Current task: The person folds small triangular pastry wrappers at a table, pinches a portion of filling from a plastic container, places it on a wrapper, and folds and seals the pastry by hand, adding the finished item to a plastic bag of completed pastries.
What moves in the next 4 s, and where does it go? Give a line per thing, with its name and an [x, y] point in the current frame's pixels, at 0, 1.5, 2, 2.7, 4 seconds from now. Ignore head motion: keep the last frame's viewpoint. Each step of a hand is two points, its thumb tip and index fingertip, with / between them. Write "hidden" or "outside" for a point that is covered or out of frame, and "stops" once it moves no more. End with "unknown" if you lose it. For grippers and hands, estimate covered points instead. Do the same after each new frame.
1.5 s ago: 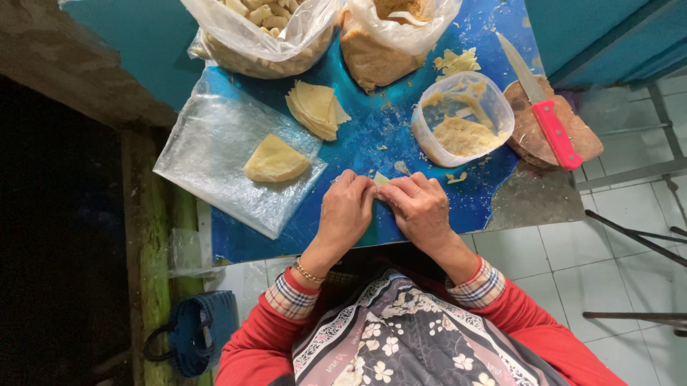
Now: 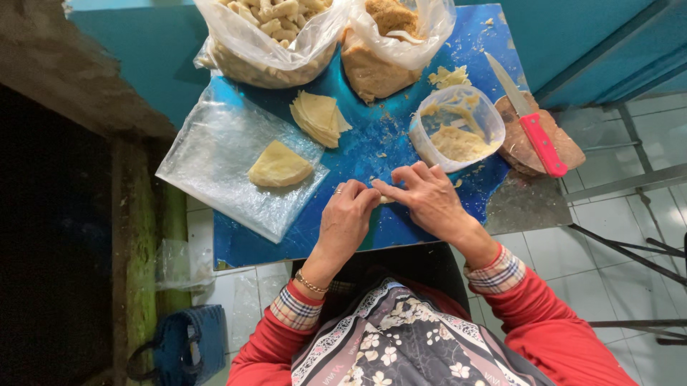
small pastry wrapper: [385, 197] [374, 181] hidden hidden hidden
small pastry wrapper: hidden hidden hidden [338, 92] [375, 195]
left hand: [377, 200]/[376, 197] [349, 180]/[352, 163] [356, 183]/[359, 167] [351, 175]/[355, 164] [361, 219]/[364, 209]
right hand: [404, 197]/[375, 181] [376, 200]/[377, 172] outside [347, 89]/[345, 88] [438, 179]/[454, 156]

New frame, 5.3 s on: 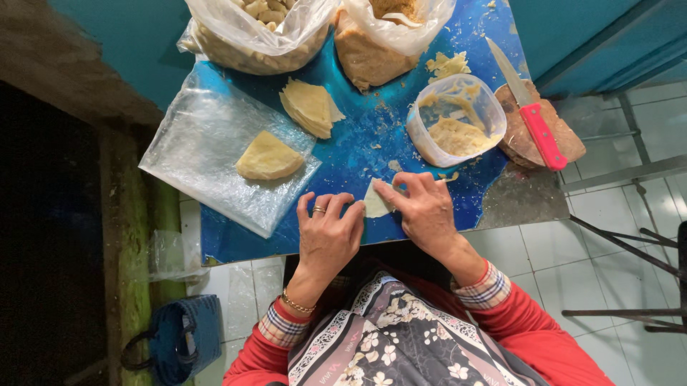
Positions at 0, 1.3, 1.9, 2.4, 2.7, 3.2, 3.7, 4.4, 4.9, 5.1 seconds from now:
white plastic spoon: [400, 18] [399, 23] [396, 14] [406, 119] [390, 187] [386, 189] outside [402, 6] stops
left hand: [359, 214]/[362, 205] [365, 218]/[362, 205] [364, 218]/[362, 207] [352, 203]/[355, 193] [366, 212]/[371, 193] [373, 218]/[378, 201] [357, 217]/[354, 206] [360, 210]/[352, 207] [363, 212]/[352, 204] [361, 214]/[353, 210]
right hand: [400, 201]/[376, 181] [396, 14]/[407, 7] [412, 7]/[412, 13] [427, 112]/[431, 118] [405, 186]/[402, 179] [407, 187]/[399, 176] outside [392, 202]/[397, 194] [396, 207]/[399, 193] [396, 202]/[396, 186]

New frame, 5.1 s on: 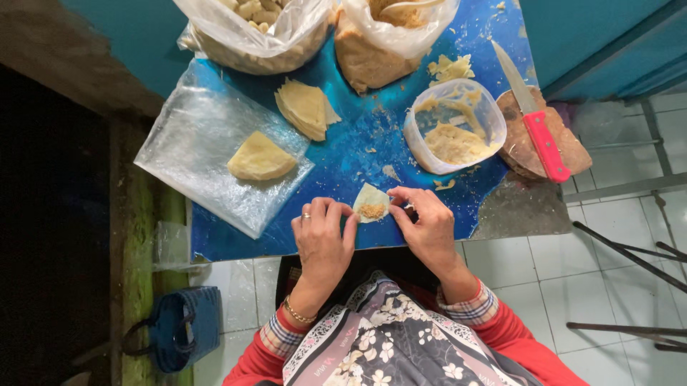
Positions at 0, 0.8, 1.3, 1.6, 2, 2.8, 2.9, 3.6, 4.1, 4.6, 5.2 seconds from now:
left hand: [356, 217]/[348, 213] [360, 213]/[351, 209] [363, 222]/[360, 212] [363, 210]/[361, 208] [366, 203]/[360, 201] [364, 203]/[360, 205] [364, 203]/[359, 204] [365, 211]/[375, 208] [369, 220]/[369, 209] [367, 197]/[364, 198] [365, 205]/[363, 193]
right hand: [392, 206]/[393, 190] [379, 216]/[378, 201] [373, 224]/[371, 209] [375, 209]/[372, 203] [379, 207]/[373, 197] [374, 204]/[375, 197] [379, 210]/[376, 201] [394, 199]/[397, 181] [381, 205]/[380, 199] [376, 207]/[378, 199] [379, 199]/[374, 189]

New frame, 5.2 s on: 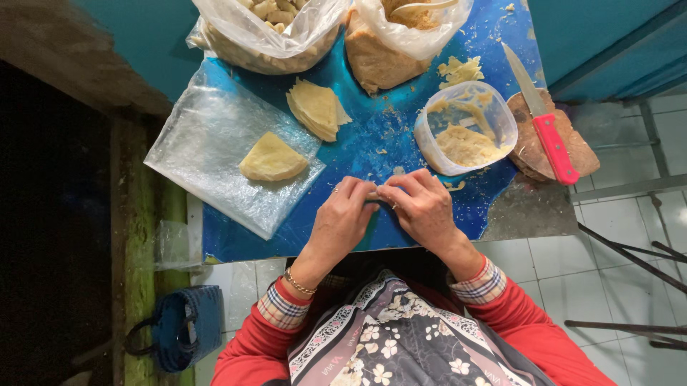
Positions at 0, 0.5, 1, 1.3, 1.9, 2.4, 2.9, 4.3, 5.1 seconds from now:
small pastry wrapper: [375, 196] [380, 190] [374, 190] [375, 194] [369, 189] [359, 188] outside hidden hidden
left hand: [373, 206]/[371, 193] [370, 191]/[369, 187] [377, 197]/[377, 187] [371, 196]/[373, 185] [365, 190]/[363, 179] [364, 191]/[354, 176] [357, 192]/[348, 165] [370, 219]/[369, 213] [376, 227]/[372, 219]
right hand: [387, 199]/[382, 190] [386, 201]/[380, 176] [383, 195]/[385, 184] [455, 173]/[470, 157] [399, 193]/[373, 182] [369, 196]/[370, 184] outside [402, 225]/[383, 209] [449, 177]/[462, 155]

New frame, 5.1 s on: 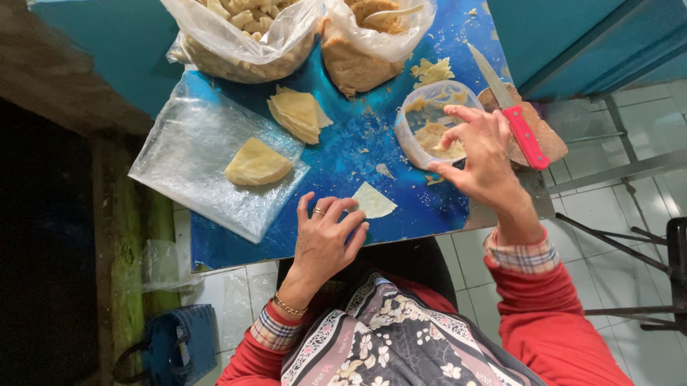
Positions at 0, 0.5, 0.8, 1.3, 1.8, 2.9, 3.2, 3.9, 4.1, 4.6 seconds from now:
white plastic spoon: [391, 15] [391, 15] [391, 15] [391, 15] [391, 15] [401, 13] [392, 112] [379, 192] [380, 191] outside
left hand: [365, 226]/[361, 218] [367, 226]/[364, 219] [368, 226]/[365, 217] [367, 226]/[365, 217] [366, 227]/[364, 218] [361, 226]/[358, 216] [350, 214]/[351, 207] [361, 223]/[369, 200] [360, 224]/[367, 204] [356, 219]/[347, 210]
right hand: [431, 172]/[441, 150] [396, 196]/[376, 187] [393, 197]/[370, 188] [402, 185]/[379, 170] [437, 164]/[434, 153] [423, 11]/[421, 16] [417, 106]/[415, 106] [394, 188]/[396, 183] [397, 185]/[399, 180] outside/[432, 1]

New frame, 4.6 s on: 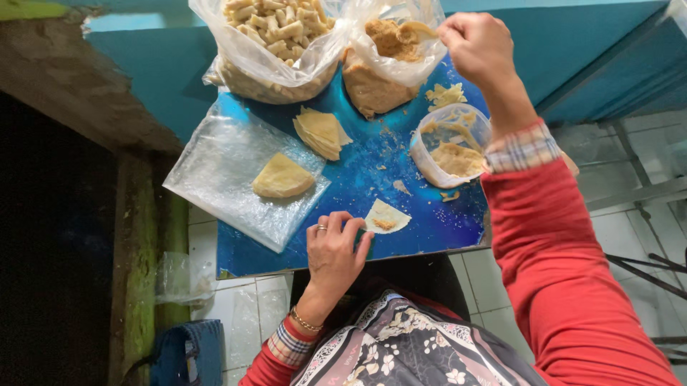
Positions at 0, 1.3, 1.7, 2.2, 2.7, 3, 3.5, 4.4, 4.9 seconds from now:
small pastry wrapper: [385, 219] [379, 217] [377, 215] [376, 214] [378, 219] [378, 218] [376, 218] [357, 115] hidden
white plastic spoon: [423, 31] [409, 50] stops
left hand: [370, 234]/[362, 225] [377, 238]/[377, 231] [371, 227]/[372, 223] [370, 218]/[365, 212] [375, 224]/[371, 226] [382, 232]/[376, 226] [375, 221]/[372, 215] [351, 203]/[356, 193] [360, 206]/[361, 195]
right hand: [445, 31]/[444, 33] [388, 244]/[387, 223] [383, 228]/[384, 222] [380, 230]/[381, 222] [384, 230]/[386, 223] [382, 223]/[386, 219] [382, 221]/[382, 215] [377, 123]/[369, 117] [320, 133]/[324, 119]

